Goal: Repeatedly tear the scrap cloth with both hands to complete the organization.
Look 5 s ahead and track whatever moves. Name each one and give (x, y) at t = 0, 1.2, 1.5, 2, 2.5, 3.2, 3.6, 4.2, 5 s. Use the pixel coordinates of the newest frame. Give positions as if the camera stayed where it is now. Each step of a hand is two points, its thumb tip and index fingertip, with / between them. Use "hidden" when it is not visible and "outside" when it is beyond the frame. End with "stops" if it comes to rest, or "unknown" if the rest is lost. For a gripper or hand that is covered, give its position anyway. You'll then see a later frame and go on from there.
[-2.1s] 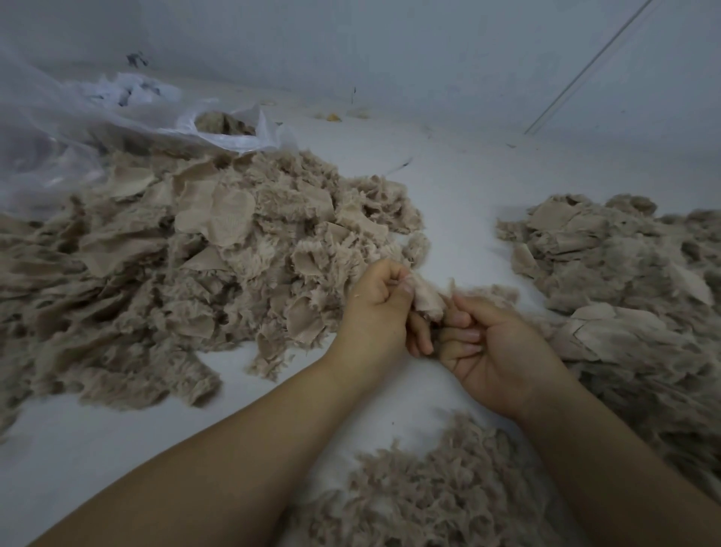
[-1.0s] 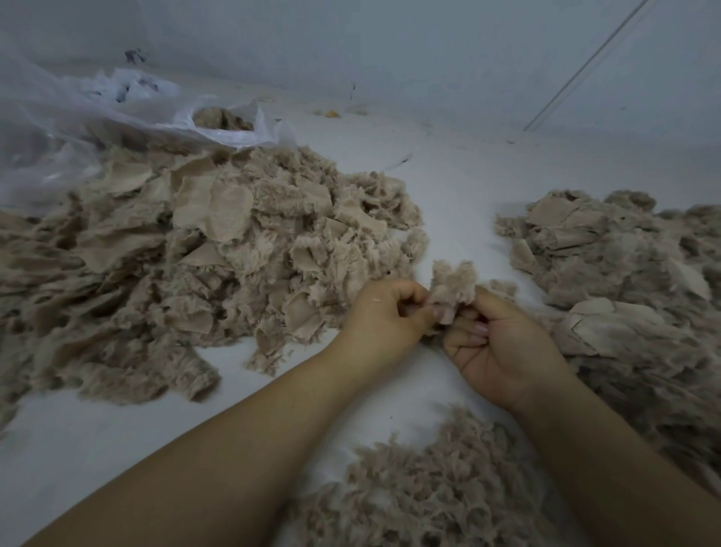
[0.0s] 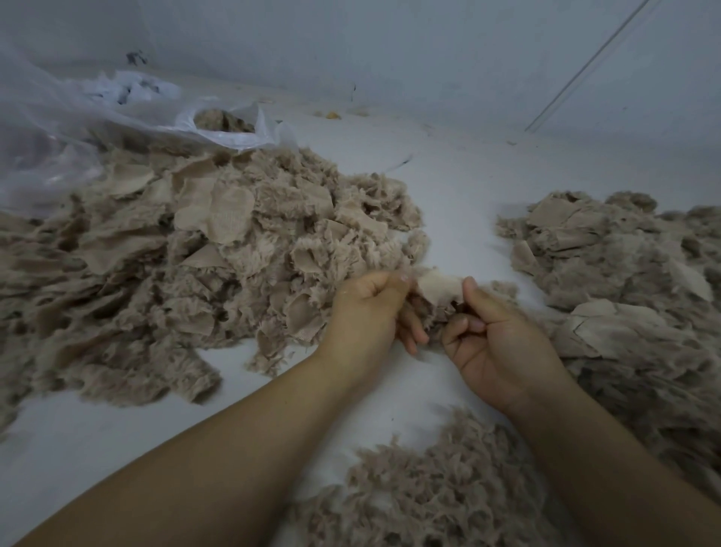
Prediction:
small square beige cloth scrap: (439, 288) (444, 283) (456, 283) (439, 289) (314, 195) (306, 198) stops
frayed beige cloth scrap: hidden hidden hidden hidden (423, 340) (428, 310) (420, 303) (399, 283) (393, 256)
left hand: (408, 274)/(422, 301) (458, 295)/(422, 310) (430, 306)/(417, 330) (427, 309)/(413, 315) (357, 249)/(339, 228) (411, 290)/(427, 289) (399, 277)/(401, 278) (380, 259)/(385, 272) (379, 251)/(393, 276)
right hand: (464, 281)/(448, 284) (467, 274)/(428, 290) (476, 275)/(439, 276) (449, 287)/(446, 303) (455, 289)/(434, 291) (441, 295)/(421, 289) (447, 289)/(424, 294) (454, 302)/(451, 298) (440, 293)/(422, 305)

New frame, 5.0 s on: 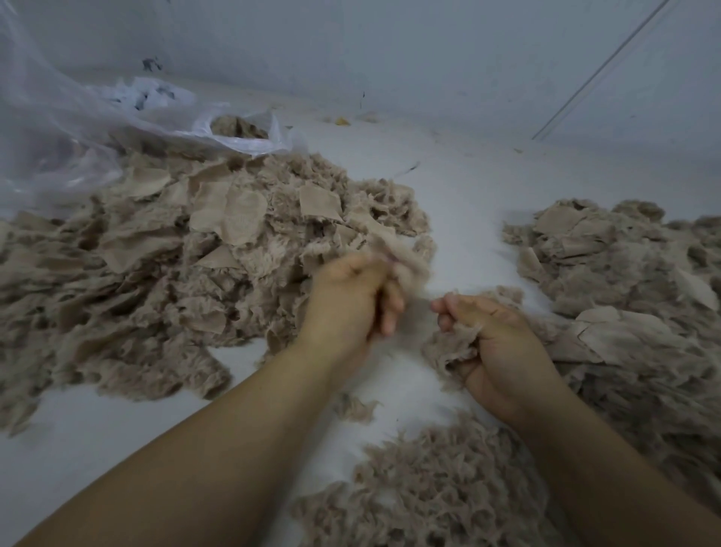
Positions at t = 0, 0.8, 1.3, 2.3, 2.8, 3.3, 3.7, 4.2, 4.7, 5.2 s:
ragged beige cloth patch: (452, 350) (432, 337) (426, 318) (427, 323) (423, 298) (441, 328) (441, 321) (437, 326) (447, 338) (440, 358)
left hand: (386, 255)/(400, 280) (432, 306)/(431, 326) (406, 282)/(410, 308) (421, 288)/(420, 321) (406, 268)/(416, 303) (432, 300)/(441, 293) (437, 296)/(425, 310) (396, 269)/(402, 289) (419, 289)/(390, 304) (467, 298)/(473, 314)
right hand: (445, 297)/(428, 309) (441, 306)/(431, 296) (449, 297)/(435, 299) (446, 300)/(432, 298) (460, 306)/(437, 292) (437, 312)/(417, 306) (440, 300)/(424, 294) (453, 311)/(436, 290) (455, 326)/(443, 299) (442, 339)/(418, 320)

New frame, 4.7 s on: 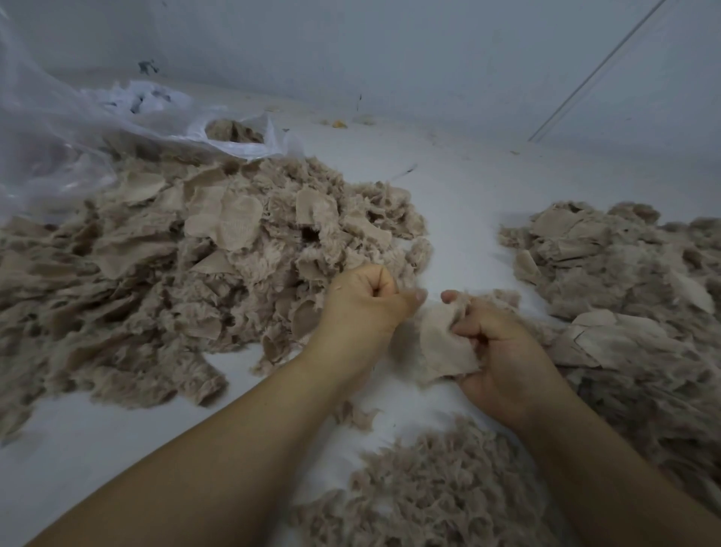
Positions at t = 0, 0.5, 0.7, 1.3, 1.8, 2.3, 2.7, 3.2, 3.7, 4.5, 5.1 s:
ragged beige cloth patch: (444, 342) (437, 362) (433, 345) (456, 324) (461, 330) (464, 333) (460, 337) hidden hidden hidden hidden
left hand: (416, 293)/(387, 308) (464, 301)/(470, 318) (427, 273)/(430, 295) (419, 289)/(411, 306) (439, 325)/(425, 340) (452, 328)/(422, 345) (455, 338)/(436, 359) (441, 325)/(444, 301) (426, 299)/(424, 304) (412, 287)/(413, 305) (448, 333)/(433, 315)
right hand: (452, 329)/(440, 303) (439, 343)/(415, 324) (443, 338)/(413, 304) (459, 294)/(432, 293) (459, 293)/(450, 298) (450, 295)/(452, 300) (449, 293)/(452, 304) (484, 283)/(478, 301) (472, 279)/(459, 293) (449, 307)/(472, 314) (450, 295)/(456, 307)

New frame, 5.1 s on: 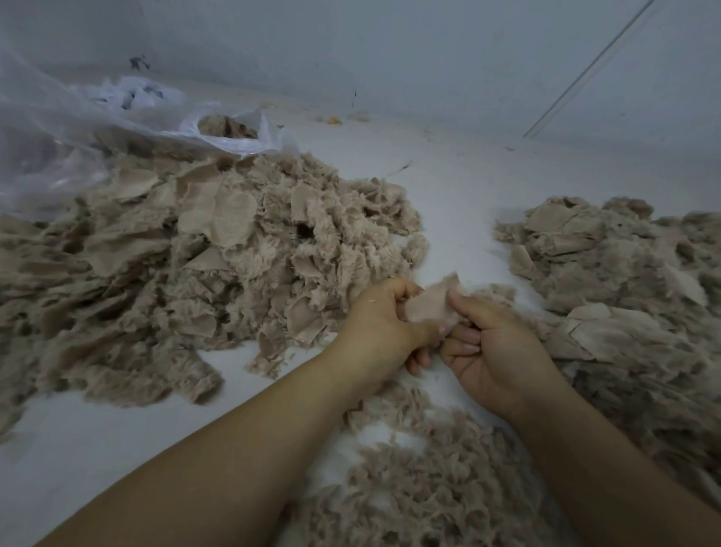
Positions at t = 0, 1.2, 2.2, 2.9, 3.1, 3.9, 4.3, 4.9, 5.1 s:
square beige cloth patch: hidden hidden (457, 322) (450, 318) (447, 307) (430, 306) (439, 307) (442, 304) (438, 311)
left hand: (444, 329)/(429, 311) (456, 306)/(461, 311) (443, 332)/(442, 341) (432, 306)/(443, 308) (431, 301)/(441, 297) (411, 299)/(436, 269) (403, 282)/(420, 279) (447, 356)/(436, 374) (435, 289)/(408, 316)
right hand: (446, 291)/(453, 303) (511, 282)/(502, 297) (529, 287)/(514, 297) (476, 288)/(470, 286) (465, 290)/(462, 276) (441, 298)/(443, 306) (446, 297)/(464, 307) (460, 281)/(456, 297) (453, 285)/(449, 299)

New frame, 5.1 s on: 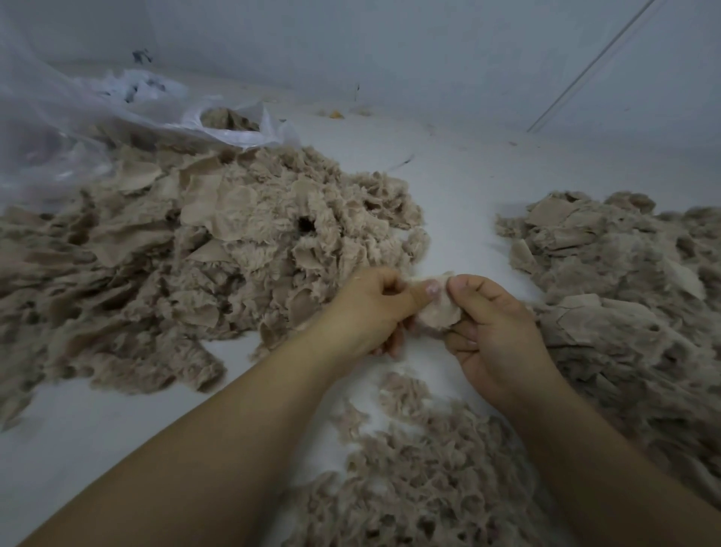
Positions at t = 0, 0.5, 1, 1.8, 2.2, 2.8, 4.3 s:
square beige cloth patch: (437, 303) (324, 216) stops
rounded beige cloth scrap: hidden hidden hidden (434, 296) (432, 310) (430, 307) (423, 278)
left hand: (434, 281)/(408, 308) (430, 289)/(422, 287) (454, 316)/(460, 325) (420, 296)/(421, 296) (432, 292)/(431, 296) (411, 277)/(411, 285) (390, 261)/(400, 278)
right hand: (452, 278)/(448, 291) (492, 275)/(496, 294) (508, 288)/(514, 295) (452, 288)/(449, 271) (437, 297)/(446, 288) (441, 284)/(427, 296) (462, 273)/(443, 295)

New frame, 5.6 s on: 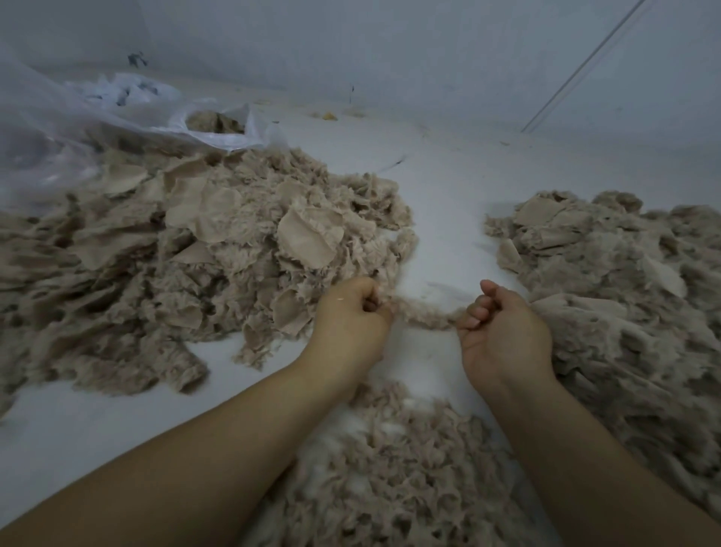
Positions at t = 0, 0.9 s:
crumpled beige cloth strip: (419, 312) (414, 298)
left hand: (388, 304)/(371, 320) (396, 278)/(396, 305)
right hand: (483, 291)/(478, 284) (423, 288)/(413, 305)

